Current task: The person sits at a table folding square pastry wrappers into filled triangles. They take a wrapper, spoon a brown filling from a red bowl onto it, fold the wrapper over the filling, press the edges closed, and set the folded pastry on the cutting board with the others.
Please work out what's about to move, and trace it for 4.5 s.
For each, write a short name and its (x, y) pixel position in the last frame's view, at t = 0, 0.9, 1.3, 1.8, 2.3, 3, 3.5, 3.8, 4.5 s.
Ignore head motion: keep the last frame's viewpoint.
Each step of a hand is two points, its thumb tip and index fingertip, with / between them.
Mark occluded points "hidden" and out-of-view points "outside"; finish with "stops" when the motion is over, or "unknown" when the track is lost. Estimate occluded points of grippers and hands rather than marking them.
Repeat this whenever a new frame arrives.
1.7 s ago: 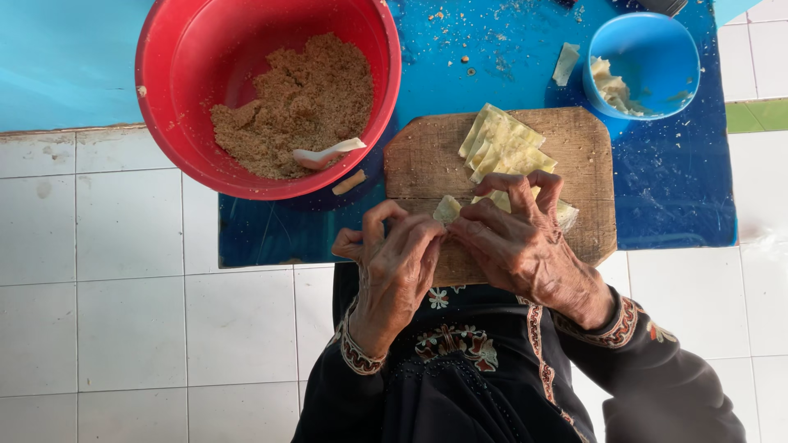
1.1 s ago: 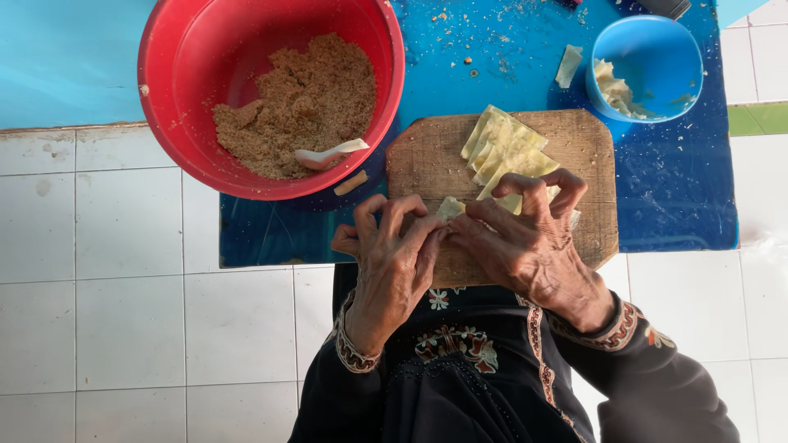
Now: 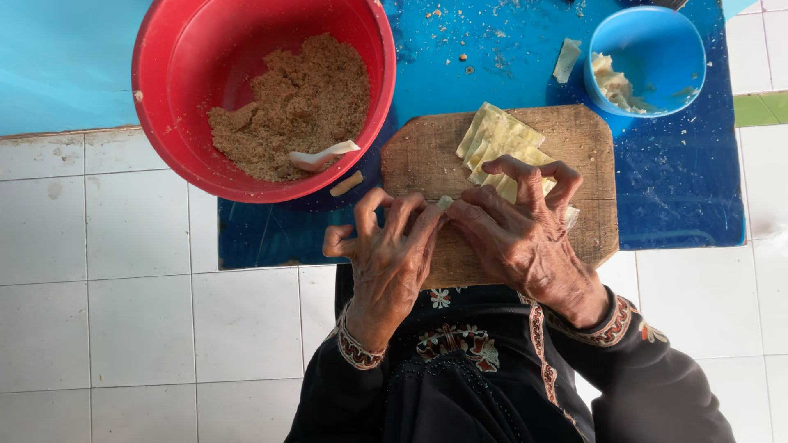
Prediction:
white plastic spoon: (320, 158) (320, 158) (320, 158) (320, 158) (320, 158) (320, 158) (320, 158) (382, 88) (374, 60)
pale yellow pastry wrapper: (445, 204) (454, 192) (456, 172) (367, 180) (398, 146) stops
pale yellow pastry wrapper: hidden hidden hidden (551, 191) (573, 175) (547, 102) (531, 165) (517, 150) (497, 161)
left hand: (434, 228)/(438, 208) (438, 217)/(443, 184) (450, 193)/(439, 148) (368, 192)/(358, 168) (504, 232)/(510, 204) (533, 207)/(517, 165) (498, 194)/(500, 185) (490, 182)/(486, 170) (489, 202)/(479, 180)
right hand: (456, 223)/(452, 204) (482, 211)/(461, 167) (504, 201)/(480, 151) (570, 205)/(581, 176) (585, 197)/(599, 177) (592, 143)/(592, 126) (571, 126)/(560, 95) (392, 53)/(382, 31) (362, 27)/(376, 12)

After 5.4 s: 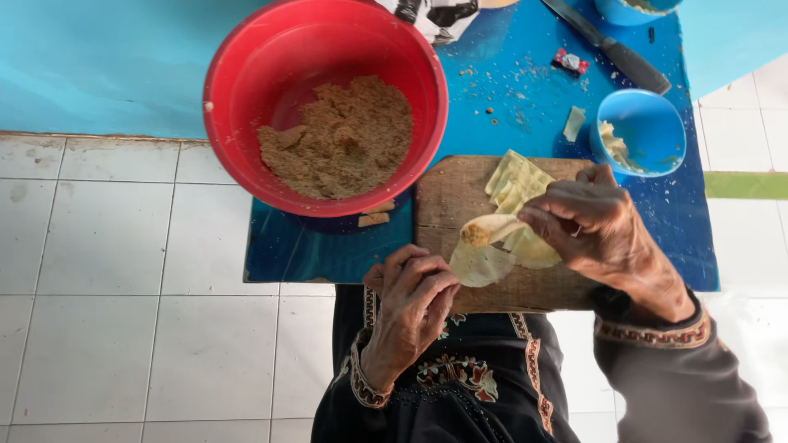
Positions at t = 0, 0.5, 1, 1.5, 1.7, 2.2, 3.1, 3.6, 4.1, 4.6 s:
white plastic spoon: (495, 228) (498, 263) (505, 278) (486, 185) (399, 181) (437, 198) stops
pale yellow pastry wrapper: (480, 262) (484, 273) (490, 282) (498, 287) (498, 288) (508, 289) (509, 291) (512, 292) (527, 293) (530, 285)
left hand: (457, 290)/(454, 282) (461, 297)/(450, 278) (465, 306)/(455, 284) (470, 314)/(461, 294) (470, 313)/(466, 295) (481, 310)/(473, 296) (495, 314)/(480, 292) (493, 305)/(488, 305) (519, 312)/(518, 299) (522, 331)/(528, 305)
right hand: (521, 219)/(531, 219) (536, 272)/(534, 252) (547, 288)/(545, 271) (531, 216)/(529, 186) (450, 206)/(442, 166) (545, 294)/(560, 277) (539, 299)/(543, 293) (537, 305)/(550, 290) (543, 311)/(552, 296) (550, 314)/(548, 297)

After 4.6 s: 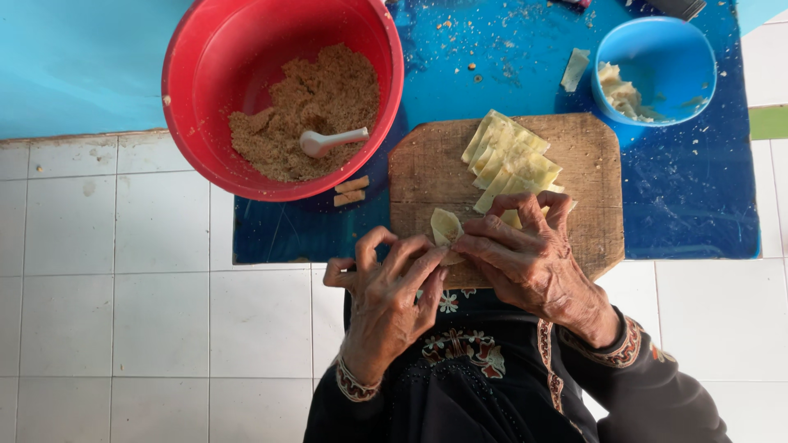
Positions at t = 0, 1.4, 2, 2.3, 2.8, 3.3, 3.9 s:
left hand: (439, 276)/(440, 250) (447, 263)/(447, 247) (450, 266)/(455, 243) (454, 267)/(455, 245) (458, 266)/(460, 244) (457, 266)/(454, 241) (456, 258)/(453, 230)
right hand: (467, 259)/(458, 242) (473, 247)/(457, 228) (480, 256)/(464, 236) (482, 264)/(468, 238) (472, 253)/(471, 234) (478, 259)/(474, 238) (478, 251)/(471, 232)

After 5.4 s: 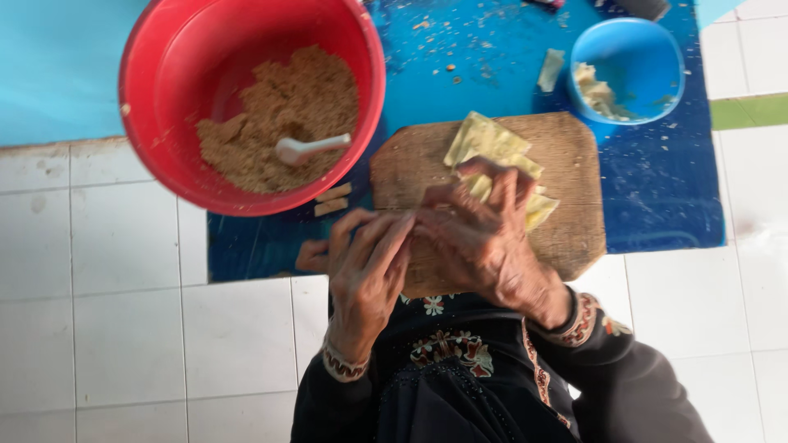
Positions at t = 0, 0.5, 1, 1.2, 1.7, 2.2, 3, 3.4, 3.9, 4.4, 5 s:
pale yellow pastry wrapper: hidden (509, 214) (507, 215) (507, 211) (532, 155) (495, 143) (445, 228) (447, 233) (447, 235) (448, 234) (443, 237)
left hand: (406, 245)/(407, 214) (332, 220)/(311, 204) (334, 223)/(318, 209) (449, 251)/(452, 239) (481, 244)/(481, 219) (469, 250)/(432, 212) (430, 264)/(418, 223) (432, 268)/(432, 228) stops
right hand: (432, 235)/(422, 215) (516, 248)/(524, 227) (510, 246)/(519, 225) (519, 235)/(526, 220) (558, 134)/(561, 133) (514, 184)/(505, 167) (475, 205)/(457, 188) (478, 223)/(447, 206) (475, 230)/(443, 207) (481, 213)/(462, 210) (466, 249)/(440, 218)

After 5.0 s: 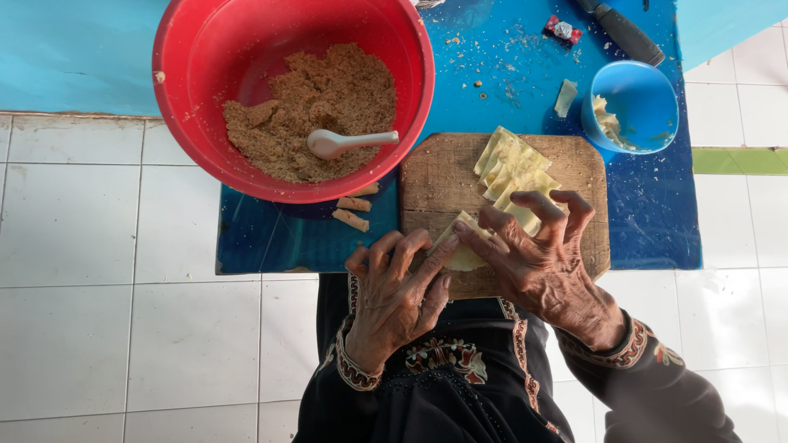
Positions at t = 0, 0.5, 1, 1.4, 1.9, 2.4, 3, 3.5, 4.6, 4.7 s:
white plastic spoon: (347, 143) (347, 143) (347, 143) (347, 143) (325, 123) (325, 94) (343, 92) (489, 212) (479, 238) (481, 239)
pale yellow pastry wrapper: (463, 245) (472, 247) (473, 245) (472, 246) (460, 223) (455, 216) (456, 213) (464, 233) (470, 242) (470, 243)
left hand: (448, 279)/(455, 236) (448, 278)/(455, 238) (449, 278)/(454, 236) (451, 277)/(454, 235) (439, 253)/(439, 213) (438, 248)/(440, 208) (436, 244)/(439, 204) (450, 263)/(428, 217) (438, 260)/(436, 242) (435, 261)/(435, 243)
right hand: (481, 259)/(463, 226) (514, 246)/(488, 225) (515, 227)/(489, 203) (502, 243)/(494, 232) (337, 136)/(317, 103) (356, 90)/(345, 75) (360, 64)/(364, 71) (518, 205)/(517, 203) (516, 253)/(512, 236) (517, 255)/(514, 239)

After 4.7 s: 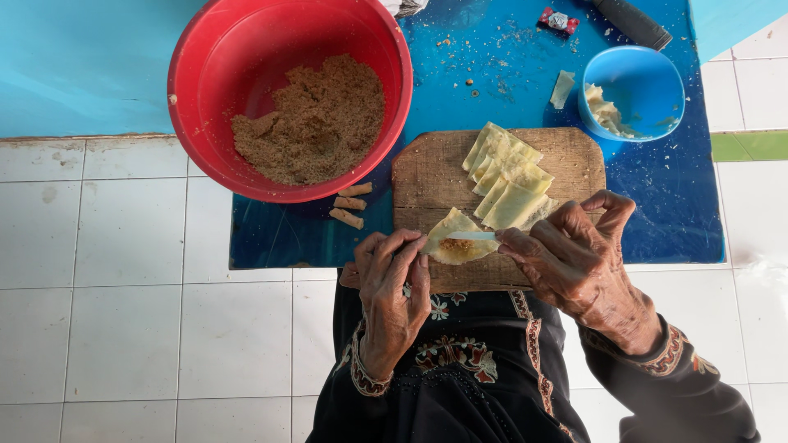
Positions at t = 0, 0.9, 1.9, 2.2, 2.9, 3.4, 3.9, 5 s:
white plastic spoon: (472, 236) (443, 154) (335, 161) stops
pale yellow pastry wrapper: (458, 240) (458, 244) (462, 244) (459, 244) (454, 242) (453, 238) (453, 235) (451, 225)
left hand: (425, 259)/(422, 240) (432, 261)/(420, 247) (433, 255)/(427, 247) (436, 253)/(430, 244) (443, 266)/(445, 252) (440, 263)/(443, 246) (438, 261)/(442, 242) (439, 255)/(446, 229)
right hand: (504, 251)/(497, 235) (507, 167)/(495, 158) (501, 257)/(507, 242) (483, 258)/(489, 242) (472, 261)/(473, 246) (462, 283)/(459, 249) (463, 276)/(459, 245) (462, 257)/(459, 234)

